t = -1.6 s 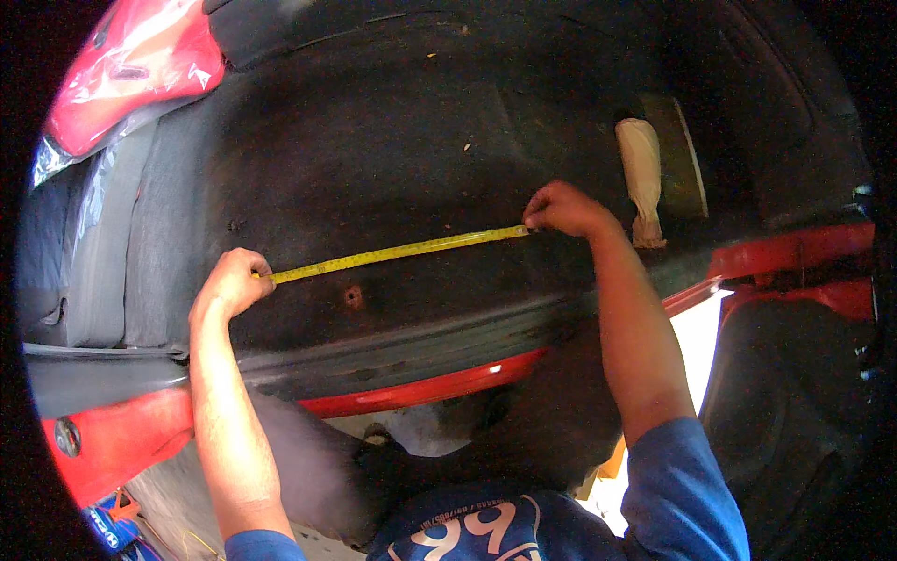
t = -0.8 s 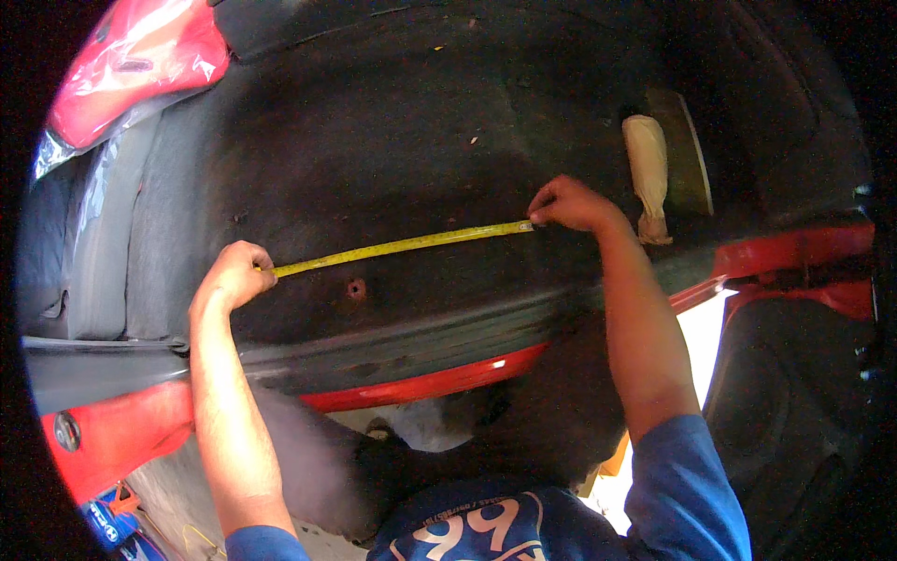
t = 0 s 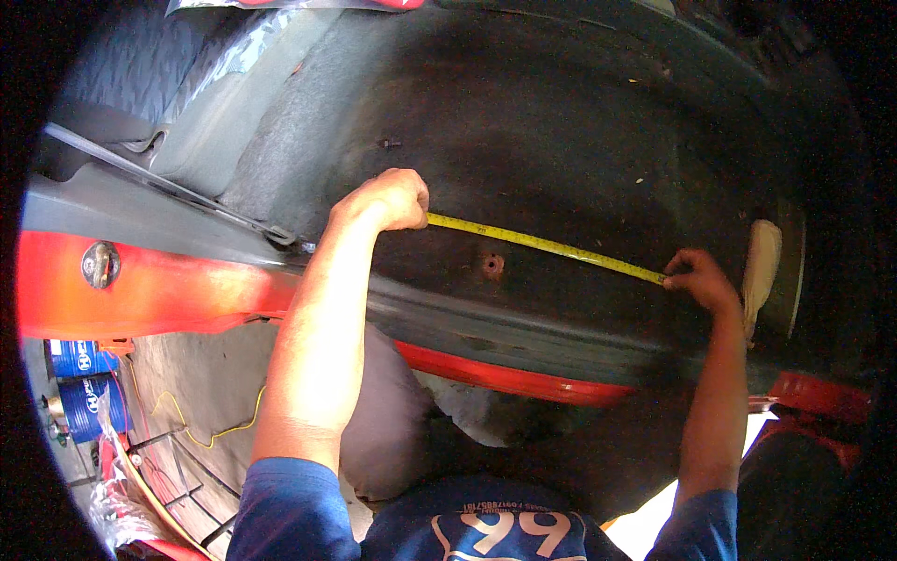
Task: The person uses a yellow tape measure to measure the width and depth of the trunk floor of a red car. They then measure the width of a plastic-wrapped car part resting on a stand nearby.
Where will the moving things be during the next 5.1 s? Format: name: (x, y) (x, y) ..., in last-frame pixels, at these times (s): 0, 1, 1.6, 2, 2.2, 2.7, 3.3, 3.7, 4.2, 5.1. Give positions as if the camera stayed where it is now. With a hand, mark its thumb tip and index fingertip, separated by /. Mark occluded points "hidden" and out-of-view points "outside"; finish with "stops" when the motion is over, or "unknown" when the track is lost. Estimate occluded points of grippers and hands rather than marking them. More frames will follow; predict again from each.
left hand: (411, 222)/(420, 216) (415, 229)/(421, 223) (422, 226)/(417, 222) (425, 228)/(415, 222) (416, 224)/(415, 222) (428, 235)/(418, 222) (437, 229)/(422, 221) stops

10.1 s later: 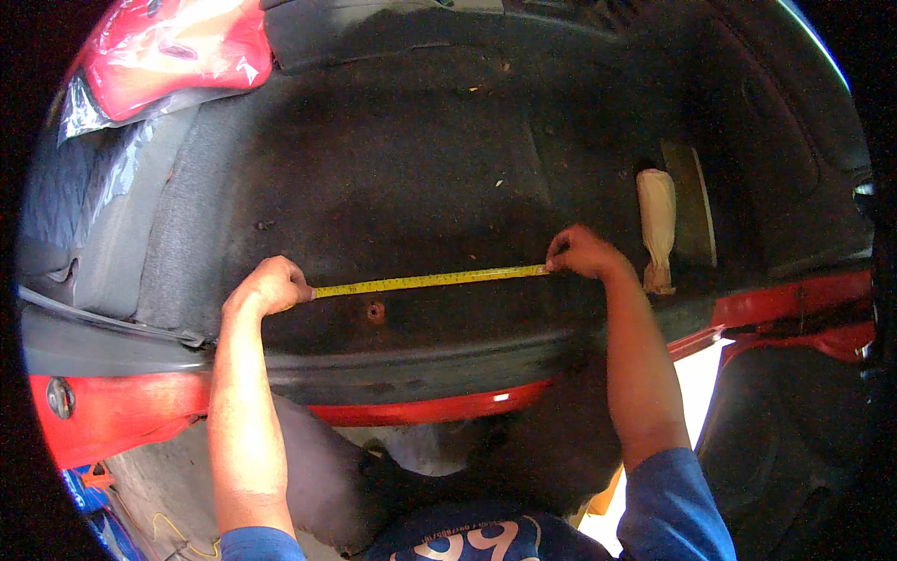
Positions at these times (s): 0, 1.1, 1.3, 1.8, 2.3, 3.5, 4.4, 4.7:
yellow tape measure: (426, 280) (429, 286) (428, 286) (428, 281) (429, 281) (359, 193) (520, 181) (519, 185)
left hand: (309, 297)/(300, 294) (312, 302)/(302, 298) (312, 305)/(302, 300) (311, 299)/(301, 294) (310, 298)/(301, 294) (364, 255)/(369, 266) (528, 215)/(531, 227) (529, 230)/(529, 240)
right hand: (550, 270)/(550, 262) (548, 274)/(549, 267) (548, 276)/(548, 268) (550, 268)/(549, 261) (548, 271)/(550, 263) (561, 222)/(566, 220) (531, 218)/(528, 222) (518, 212)/(521, 220)

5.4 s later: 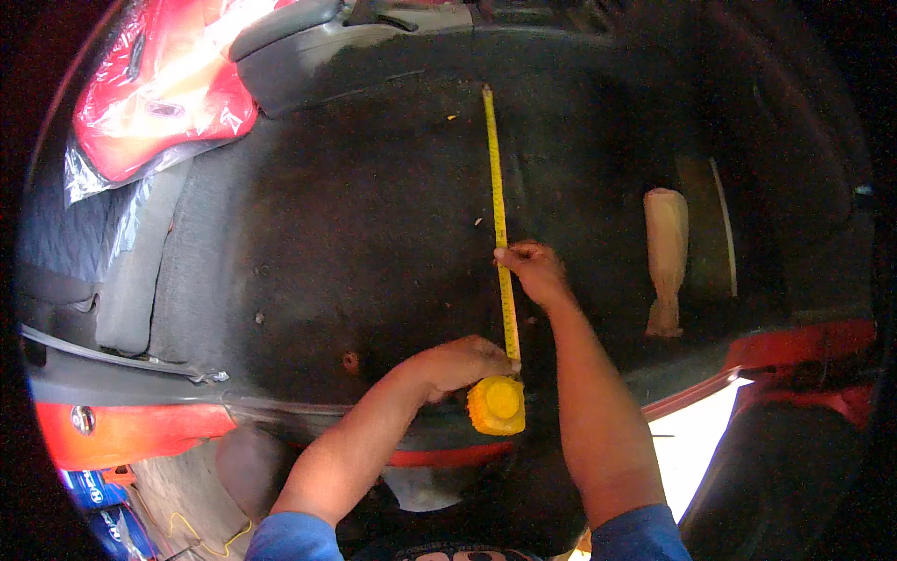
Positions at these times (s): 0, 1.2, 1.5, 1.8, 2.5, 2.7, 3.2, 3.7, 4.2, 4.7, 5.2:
left hand: (523, 368)/(515, 381) (511, 367)/(519, 370) (510, 374)/(512, 376) (508, 373)/(507, 374) (499, 374)/(508, 369) (500, 370)/(508, 365) (503, 374)/(509, 370) (504, 377)/(514, 368) stops
right hand: (494, 253)/(502, 257) (512, 261)/(514, 261) (507, 264)/(511, 259) (506, 267)/(511, 262) (508, 268)/(512, 262) (509, 268)/(514, 262) stops

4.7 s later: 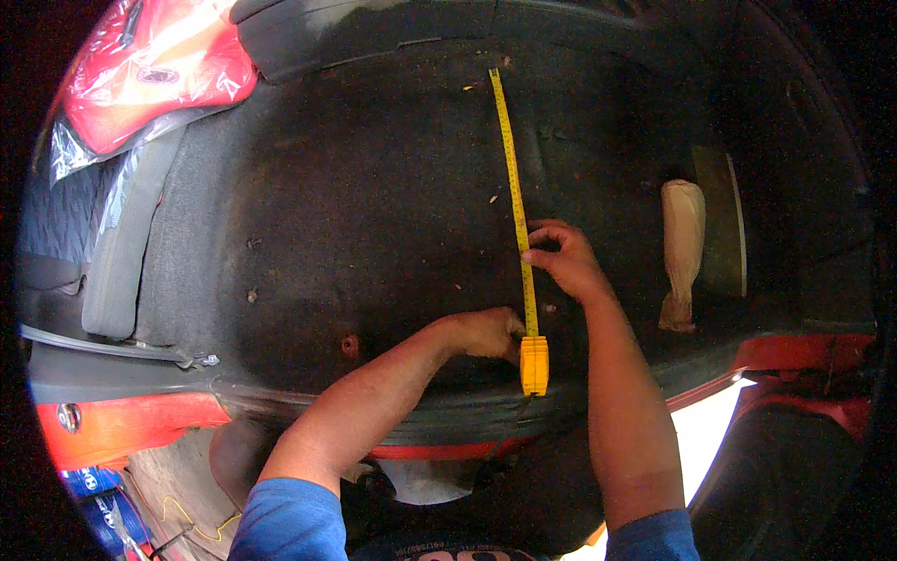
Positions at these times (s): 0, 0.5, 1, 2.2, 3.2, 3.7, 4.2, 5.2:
yellow tape measure: (526, 269) (527, 271) (525, 270) (528, 250) (527, 250) (526, 264) (523, 268) (524, 271)

